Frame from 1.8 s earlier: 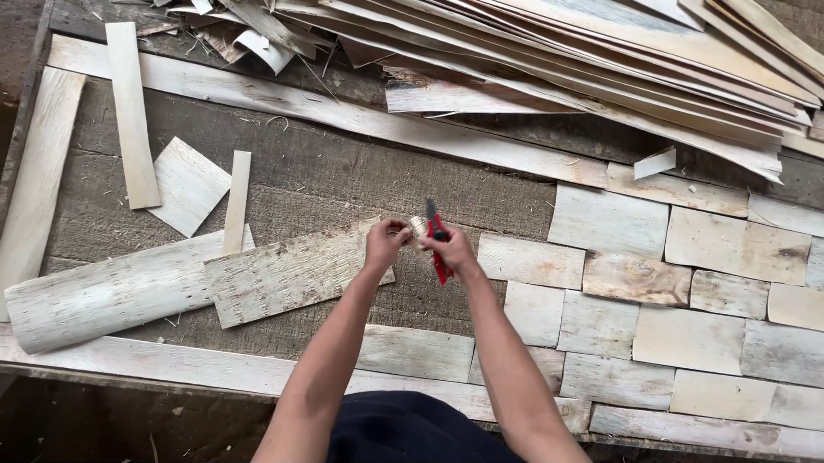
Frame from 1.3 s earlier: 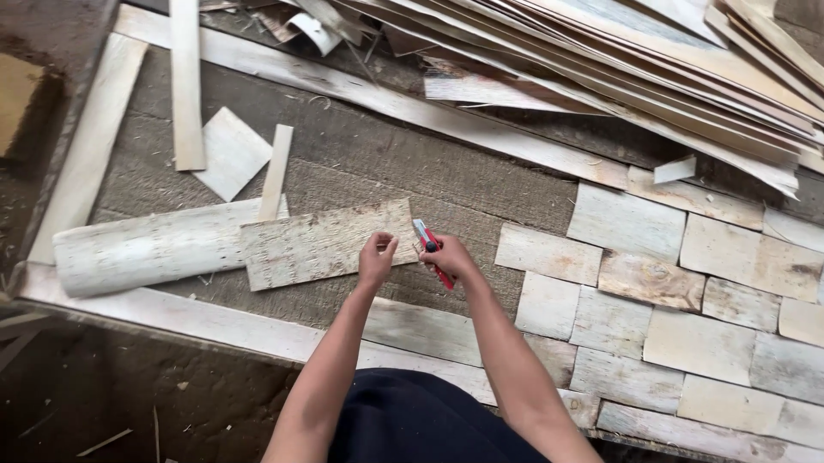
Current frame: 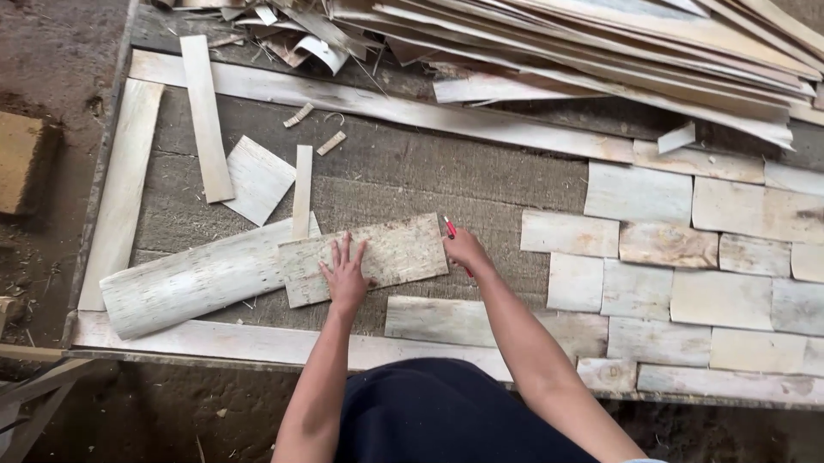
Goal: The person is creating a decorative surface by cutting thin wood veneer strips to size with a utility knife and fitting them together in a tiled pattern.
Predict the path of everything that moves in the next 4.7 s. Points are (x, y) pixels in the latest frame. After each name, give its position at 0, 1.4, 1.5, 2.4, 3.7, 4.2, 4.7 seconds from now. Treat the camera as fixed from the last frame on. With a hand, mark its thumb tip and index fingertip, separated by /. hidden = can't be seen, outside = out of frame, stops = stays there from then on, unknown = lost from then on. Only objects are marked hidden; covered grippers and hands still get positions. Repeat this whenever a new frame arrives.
red utility knife: (451, 231) (509, 291) (513, 294) (583, 305) (615, 242) (623, 200) (607, 189)
brown-speckled rectangular veneer piece: (364, 260) (393, 270) (395, 268) (463, 269) (516, 228) (532, 180) (522, 173)
left hand: (377, 283)/(365, 243) (301, 254)/(292, 241) (289, 246)/(290, 230) (371, 259)/(361, 239) (448, 234)/(436, 227) (479, 204)/(451, 176) (476, 197)/(452, 166)
right hand: (445, 241)/(446, 243) (484, 282)/(497, 271) (489, 283)/(499, 272) (564, 304)/(565, 284) (599, 240)/(599, 236) (608, 197)/(607, 192) (594, 189)/(592, 183)

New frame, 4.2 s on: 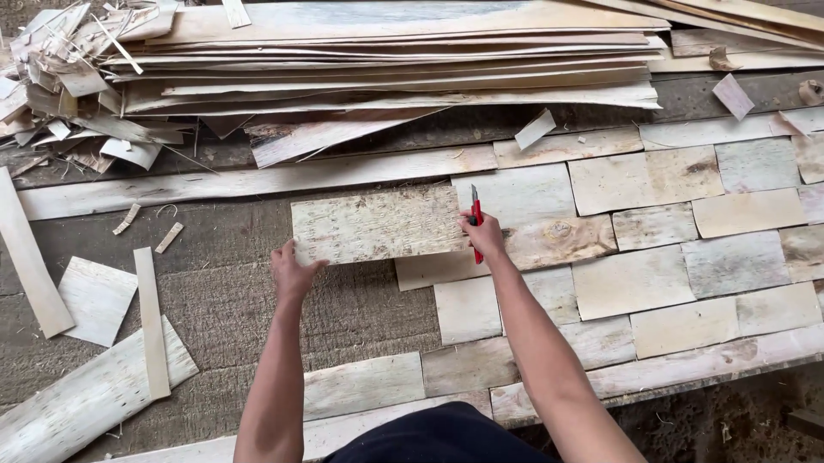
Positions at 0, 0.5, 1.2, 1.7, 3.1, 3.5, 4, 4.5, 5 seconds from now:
red utility knife: (476, 221) (469, 209) (472, 215) (476, 216) (472, 238) (472, 238) (473, 238) (505, 246) (519, 255)
left hand: (328, 266)/(294, 242) (332, 255)/(298, 230) (332, 253)/(300, 226) (332, 256)/(302, 230) (338, 254)/(313, 236) (337, 252)/(315, 234) (339, 255)/(316, 235) (376, 264)/(370, 255) (400, 279)/(397, 263)
right hand: (460, 223)/(460, 216) (454, 213)/(454, 205) (457, 218)/(457, 214) (459, 221)/(459, 217) (455, 246)/(457, 237) (456, 244)/(456, 236) (457, 245)/(457, 237) (494, 248)/(494, 241) (504, 261)/(505, 254)

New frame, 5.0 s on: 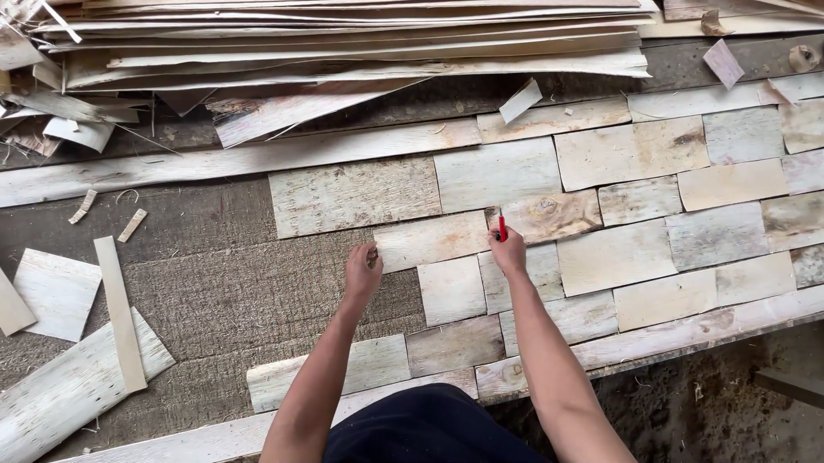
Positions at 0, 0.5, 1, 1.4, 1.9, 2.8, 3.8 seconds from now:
red utility knife: (502, 233) (503, 233) (506, 238) (497, 270) (496, 274) (511, 257) (355, 378)
left hand: (380, 260)/(376, 244) (380, 257)/(376, 242) (379, 263)/(375, 250) (411, 296)/(408, 284) (418, 305)/(416, 286) (379, 307)/(383, 299) (187, 433)/(186, 422)
right hand: (487, 239)/(488, 232) (488, 238)/(489, 231) (489, 244)/(490, 238) (481, 275)/(481, 271) (480, 281)/(481, 276) (492, 260)/(493, 257) (335, 385)/(342, 381)

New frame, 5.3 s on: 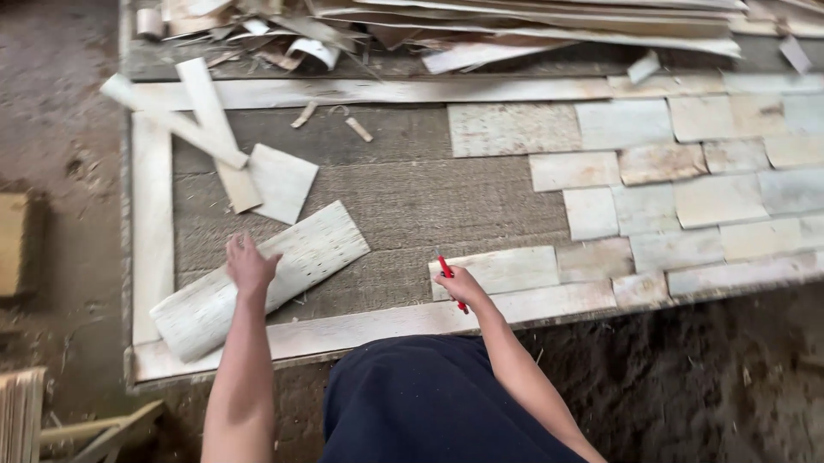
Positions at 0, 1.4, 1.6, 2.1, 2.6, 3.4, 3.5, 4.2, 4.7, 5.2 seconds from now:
red utility knife: (452, 283) (438, 248) (462, 237) (461, 237) (543, 238) (581, 222) (586, 218) stops
long wide curved whitish veneer sheet: (260, 279) (389, 215) (431, 193) (433, 188) (415, 222) (464, 231) (469, 230) stops
left hand: (281, 257)/(246, 233) (362, 215)/(358, 204) (317, 219)/(332, 227) (360, 251)/(345, 229) (329, 257)/(314, 234) (405, 243)/(378, 229) (411, 241)/(384, 226) (422, 244)/(396, 228) stops
right hand: (437, 279)/(440, 281) (416, 239)/(421, 236) (443, 226)/(449, 225) (443, 221)/(451, 222) (566, 218)/(538, 215) (564, 224)/(565, 214) (568, 219)/(569, 211) stops

